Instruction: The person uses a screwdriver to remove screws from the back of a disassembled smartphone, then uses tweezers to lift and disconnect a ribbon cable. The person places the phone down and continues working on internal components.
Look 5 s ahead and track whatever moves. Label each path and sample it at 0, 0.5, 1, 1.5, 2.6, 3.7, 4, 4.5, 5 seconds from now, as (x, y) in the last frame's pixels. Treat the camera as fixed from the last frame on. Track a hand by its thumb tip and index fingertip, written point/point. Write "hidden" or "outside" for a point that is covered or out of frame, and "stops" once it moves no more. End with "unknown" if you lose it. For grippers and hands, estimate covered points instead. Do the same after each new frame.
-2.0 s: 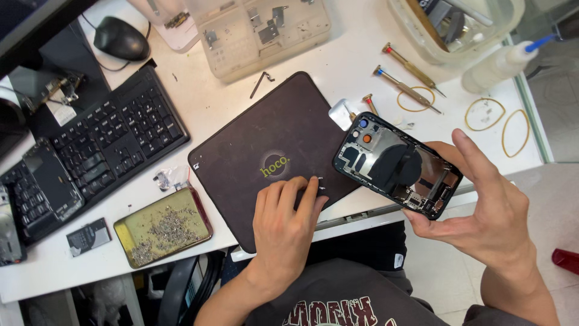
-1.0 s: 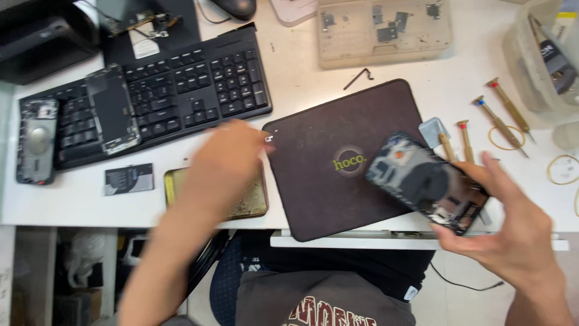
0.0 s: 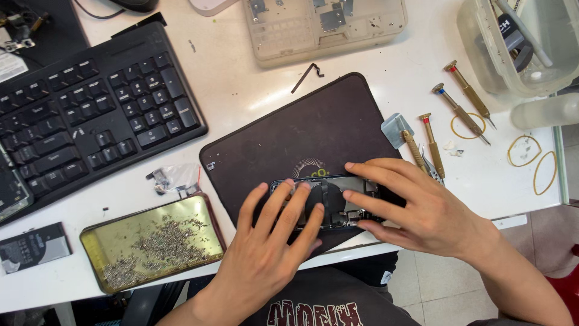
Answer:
curved metal tweezers: (432, 170) (432, 170) (444, 209) (456, 192) (468, 204) (380, 226) (377, 229) (375, 220) (374, 219)
left hand: (316, 247)/(315, 208) (318, 238)/(316, 198) (321, 234)/(312, 188) (322, 240)/(309, 192) (324, 246)/(318, 206) (324, 252)/(318, 208) (323, 253)/(317, 211) (325, 249)/(316, 211) (325, 247)/(316, 212)
right hand: (359, 229)/(342, 192) (349, 228)/(337, 179) (414, 180)/(418, 156) (444, 165)/(445, 146) (466, 201)/(465, 172) (385, 226)/(374, 200) (378, 228)/(364, 204) (381, 217)/(365, 203) (384, 213)/(366, 199)

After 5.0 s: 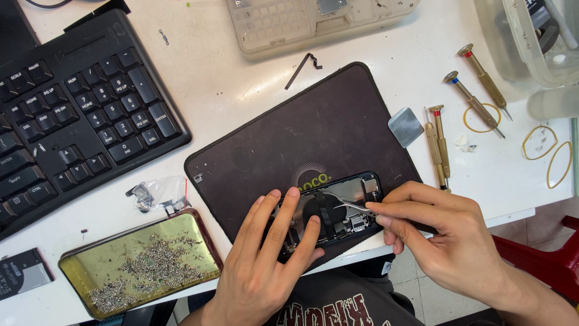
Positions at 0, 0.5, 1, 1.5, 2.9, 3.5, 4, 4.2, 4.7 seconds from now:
dark blue phone housing with black coil: (328, 211) (329, 209) (327, 208) (324, 210) (329, 214) (330, 210) (335, 231) (336, 254) (333, 276)
curved metal tweezers: (369, 211) (369, 209) (370, 205) (351, 239) (380, 248) (387, 237) (442, 224) (433, 240) (376, 278)
left hand: (326, 260)/(315, 223) (325, 257)/(314, 224) (323, 257)/(316, 217) (323, 257)/(313, 215) (323, 257)/(320, 227) (315, 252)/(319, 224) (314, 269)/(299, 215) (310, 288)/(299, 234) (305, 319)/(285, 299)
right hand: (388, 221)/(369, 206) (388, 218)/(370, 205) (387, 219)/(372, 203) (340, 250)/(339, 200) (353, 257)/(342, 217) (365, 242)/(353, 210) (423, 205)/(424, 187) (404, 237)/(405, 207) (354, 283)/(349, 230)

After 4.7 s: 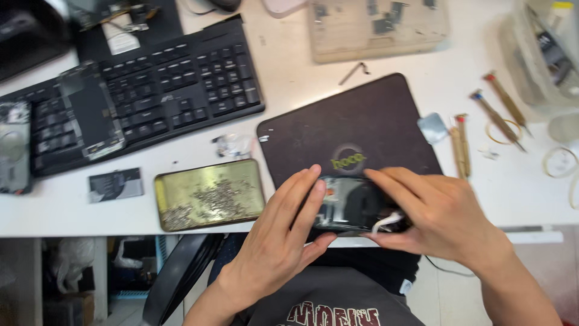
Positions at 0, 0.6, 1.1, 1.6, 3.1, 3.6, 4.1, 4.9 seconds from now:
dark blue phone housing with black coil: (357, 205) (357, 188) (359, 190) (359, 190) (359, 190) (359, 190) (353, 188) (231, 95)
phone housing with silver plate and round ring: (13, 147) (13, 147) (13, 147) (13, 147) (13, 147) outside (15, 173) (299, 215)
curved metal tweezers: (394, 221) (388, 193) (277, 223) (418, 153) hidden (412, 152) (381, 179) (347, 125)
yellow-green tin tray of screws: (209, 195) (204, 204) (181, 198) (175, 194) (155, 200) stops
left hand: (328, 241)/(321, 183) (191, 250)/(174, 174) (171, 244)/(145, 167) (163, 242)/(138, 175) (19, 212)/outside (4, 174)/outside (52, 191)/outside (312, 235)/(265, 197)
right hand: (374, 231)/(375, 172) (365, 223)/(380, 165) (266, 234)/(254, 188) (392, 170)/(393, 146) unknown

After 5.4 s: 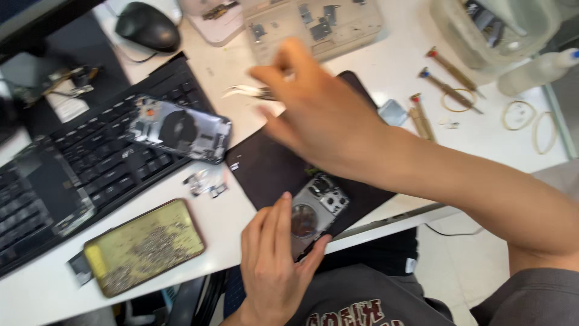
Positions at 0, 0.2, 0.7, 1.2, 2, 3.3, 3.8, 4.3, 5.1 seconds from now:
phone housing with silver plate and round ring: (310, 215) (306, 207) (323, 205) stops
curved metal tweezers: (258, 92) (449, 95) (458, 130) (448, 117) stops
brass screwdriver with plain gold cap: (418, 125) (418, 125) (418, 125) (400, 131) (333, 130) (322, 130) (320, 134) (324, 132) (316, 129)
left hand: (320, 237)/(283, 199) (327, 222)/(283, 185) (321, 210)/(293, 171) (304, 204)/(295, 181) (304, 195)/(291, 171) (304, 212)/(291, 176) stops
right hand: (262, 116)/(258, 76) (439, 103)/(439, 76) (448, 128)/(454, 114) (440, 162)/(420, 160) (343, 158)/(339, 143) (328, 156)/(326, 141) (327, 159)/(320, 144) (324, 157)/(315, 139) (325, 156)/(317, 129)

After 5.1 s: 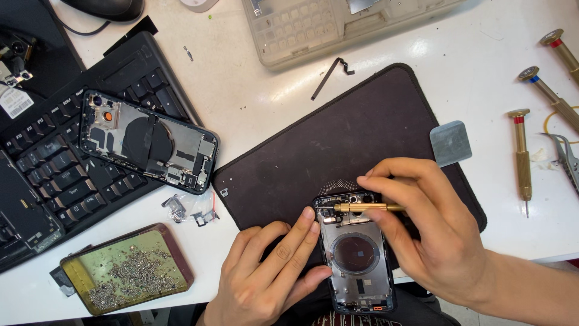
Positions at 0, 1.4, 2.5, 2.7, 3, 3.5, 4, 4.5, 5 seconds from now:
phone housing with silver plate and round ring: (355, 254) (353, 259) (355, 259) (358, 261) (359, 285) (351, 301) (345, 302) (341, 303) (339, 305)
brass screwdriver with plain gold cap: (366, 207) (383, 176) (380, 174) (369, 168) (393, 169) (363, 258) (348, 268) (338, 267) (333, 269)
left hand: (329, 272)/(315, 226) (324, 273)/(313, 229) (341, 325)/(332, 284) (331, 316)/(333, 288) outside/(330, 309) outside outside outside outside
right hand: (369, 212)/(365, 179) (396, 181)/(391, 168) (391, 184)/(338, 165) (376, 180)/(325, 163) (405, 184)/(350, 158) (383, 280)/(378, 292) (349, 296)/(338, 277) (346, 294)/(328, 279) (343, 305)/(323, 294)

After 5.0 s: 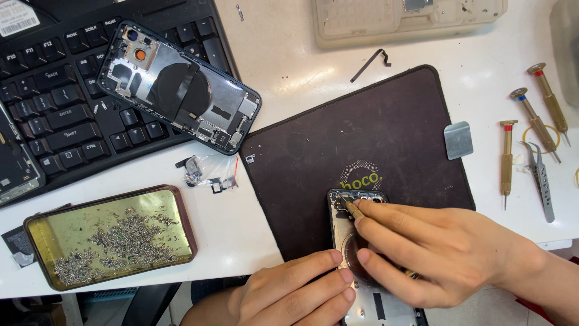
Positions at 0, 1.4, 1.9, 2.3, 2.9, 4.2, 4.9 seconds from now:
phone housing with silver plate and round ring: (373, 261) (368, 250) stops
brass screwdriver with plain gold cap: (371, 226) (355, 233) (355, 229) (351, 225) (348, 221) (349, 217) (349, 216)
left hand: (350, 292)/(348, 288) (351, 289)/(348, 286) (350, 289)/(346, 288) (345, 279)/(342, 283) (342, 285)/(347, 285) stops
right hand: (376, 260)/(365, 247) (375, 289)/(363, 258) (371, 294)/(362, 257) (371, 291)/(353, 253) (365, 280)/(357, 243) (367, 290)/(356, 252) (373, 302)/(354, 254)

